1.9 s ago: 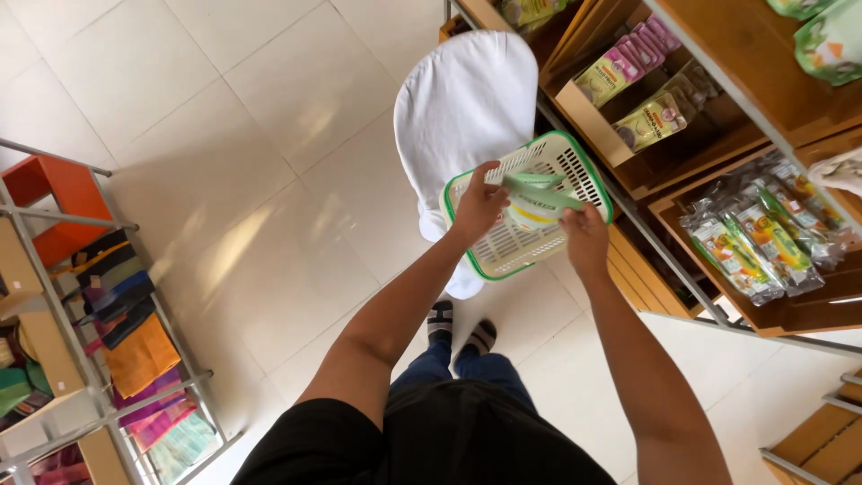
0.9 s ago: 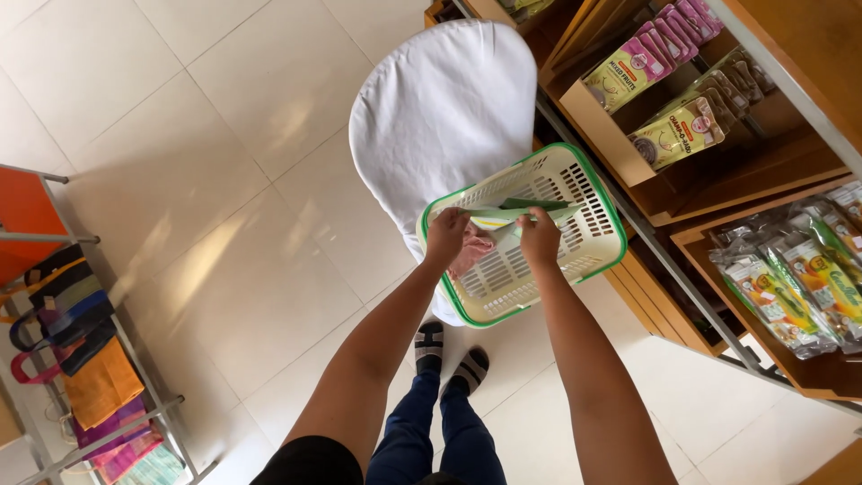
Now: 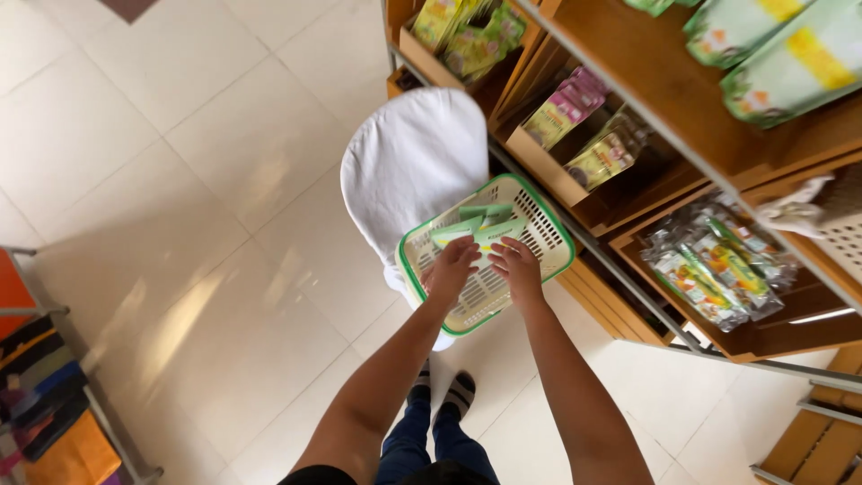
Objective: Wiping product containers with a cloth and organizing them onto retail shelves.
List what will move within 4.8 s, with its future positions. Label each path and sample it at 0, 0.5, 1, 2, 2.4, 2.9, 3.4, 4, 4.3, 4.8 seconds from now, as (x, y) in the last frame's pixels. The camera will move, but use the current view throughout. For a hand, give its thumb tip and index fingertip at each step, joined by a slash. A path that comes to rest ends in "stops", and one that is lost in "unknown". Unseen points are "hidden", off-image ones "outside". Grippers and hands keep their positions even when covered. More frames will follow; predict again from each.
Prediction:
green Mylin pouch: (799, 65) (799, 65) (799, 65) (819, 78) (806, 101) (621, 257) (549, 303) (538, 274) (533, 283) (533, 283)
left hand: (472, 249)/(472, 239) (559, 226)/(568, 215) (654, 228)/(660, 210) (745, 130)/(740, 113) (709, 135)/(711, 111) (585, 213)/(579, 219) (511, 293)/(514, 294) (495, 284)/(498, 283) (498, 277)/(497, 262) (579, 228)/(584, 218)
right hand: (507, 250)/(505, 238) (610, 250)/(614, 237) (757, 224)/(775, 212) (853, 103)/(855, 110) (856, 127)/(853, 125) (652, 245)/(647, 245) (571, 295)/(569, 291) (542, 274)/(546, 267) (550, 272)/(552, 266) (615, 241)/(614, 229)

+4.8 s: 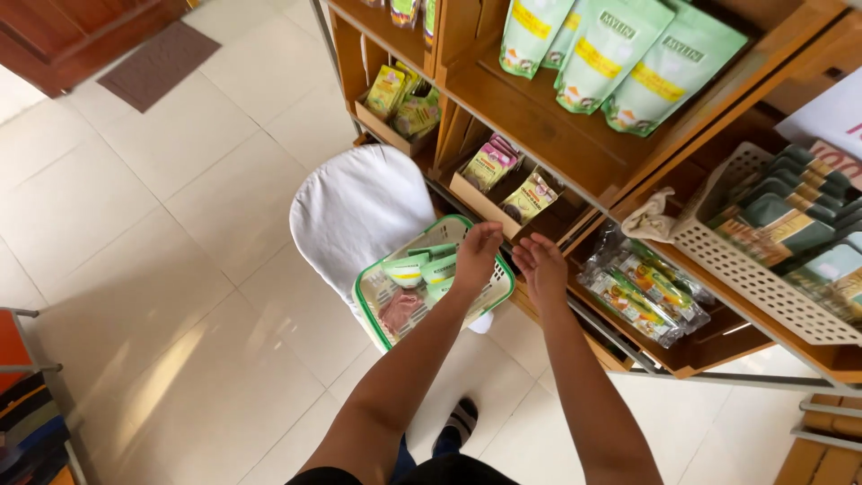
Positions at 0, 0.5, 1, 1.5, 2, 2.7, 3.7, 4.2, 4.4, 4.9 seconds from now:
green Mylin pouch: (606, 54) (606, 54) (606, 54) (606, 54) (629, 47) (593, 106) (454, 333) (458, 322) (459, 317) (462, 313)
left hand: (496, 232)/(500, 225) (504, 215)/(508, 198) (534, 210)/(540, 184) (578, 152)/(573, 134) (575, 127)/(566, 114) (554, 134)/(540, 111) (432, 314)/(436, 316) (432, 304)/(437, 301) stops
right hand: (537, 245)/(536, 235) (562, 226)/(563, 214) (583, 216)/(592, 205) (623, 139)/(625, 132) (628, 94)/(638, 90) (616, 134)/(621, 134) (485, 340)/(489, 336) (479, 332)/(481, 330) (480, 324)/(483, 322) (482, 311)/(484, 310)

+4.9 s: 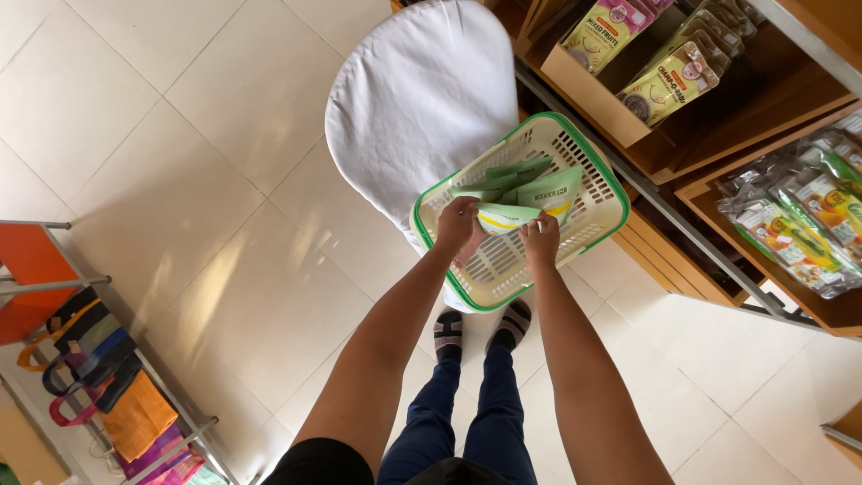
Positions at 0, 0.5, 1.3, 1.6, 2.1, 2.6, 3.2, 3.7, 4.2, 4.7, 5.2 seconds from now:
green Mylin pouch: outside outside outside outside outside outside outside (689, 215) (551, 250) (528, 245) (530, 247)
left hand: (471, 206)/(477, 202) (483, 216)/(484, 206) (762, 130)/(784, 97) outside outside outside outside (641, 179)/(623, 172) (521, 239)/(514, 239) (496, 233)/(501, 230) (561, 204)/(572, 197)
right hand: (535, 219)/(537, 218) (541, 236)/(555, 220) (810, 152)/(822, 124) outside outside outside outside (735, 199)/(729, 200) (580, 245)/(579, 239) (560, 245)/(554, 237) (623, 201)/(621, 186)

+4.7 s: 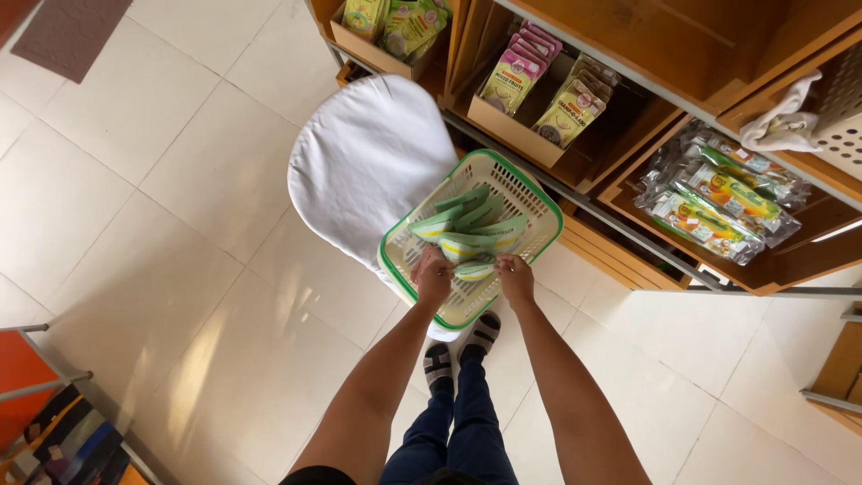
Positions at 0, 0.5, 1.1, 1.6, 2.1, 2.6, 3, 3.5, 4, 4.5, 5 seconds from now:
green Mylin pouch: outside outside outside outside outside outside outside (535, 213) (481, 311) (448, 289) (422, 261)
green Mylin pouch: outside outside outside outside outside outside outside (552, 157) (490, 280) (473, 276) (466, 287)
left hand: (449, 264)/(453, 261) (479, 233)/(486, 226) (558, 122)/(569, 111) outside outside outside outside (505, 166)/(491, 149) (463, 279)/(463, 271) (427, 272)/(429, 269) (400, 249)/(394, 236)
right hand: (502, 263)/(497, 258) (524, 221)/(521, 211) (658, 96)/(665, 82) outside outside outside outside (574, 197)/(575, 198) (508, 305)/(511, 309) (487, 292)/(486, 289) (483, 294)/(489, 287)

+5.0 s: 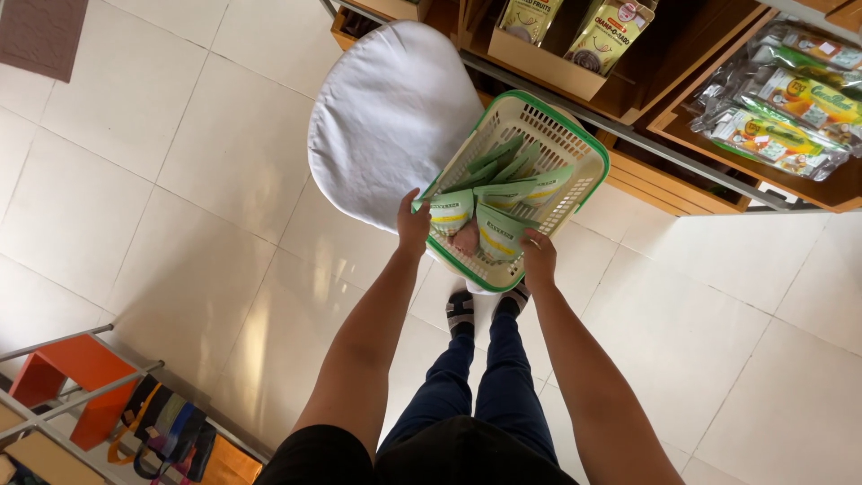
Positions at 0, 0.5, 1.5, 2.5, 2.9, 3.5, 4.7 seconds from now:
green Mylin pouch: outside outside outside outside outside (578, 217) (615, 202)
left hand: (423, 203)/(414, 189) (485, 214)/(485, 196) outside outside outside (538, 193)/(529, 203) (578, 196)/(565, 208)
right hand: (522, 238)/(527, 229) (517, 214)/(523, 201) outside outside outside (615, 177)/(616, 176) (591, 223)/(590, 201)

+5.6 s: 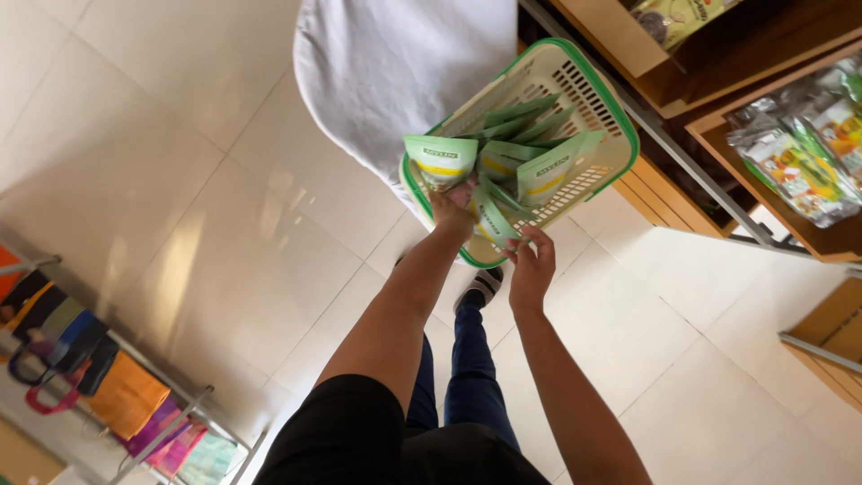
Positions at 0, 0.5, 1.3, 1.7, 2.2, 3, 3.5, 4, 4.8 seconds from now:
pink cloth: (459, 195) (462, 212) (456, 183) (464, 186) (520, 189) (664, 215) (804, 167) (828, 18) outside
left hand: (472, 222)/(443, 192) (468, 193)/(464, 207) (467, 160)/(464, 168) (446, 164)/(437, 169) (475, 165)/(466, 173) (596, 209)/(598, 164) (812, 228)/(837, 143) (817, 24)/outside outside
right hand: (520, 245)/(525, 228) (520, 246)/(521, 233) (492, 219)/(496, 203) (510, 189)/(499, 185) (573, 178)/(574, 172) (706, 201)/(684, 183) (790, 143)/(766, 130) (841, 33)/(828, 15) outside

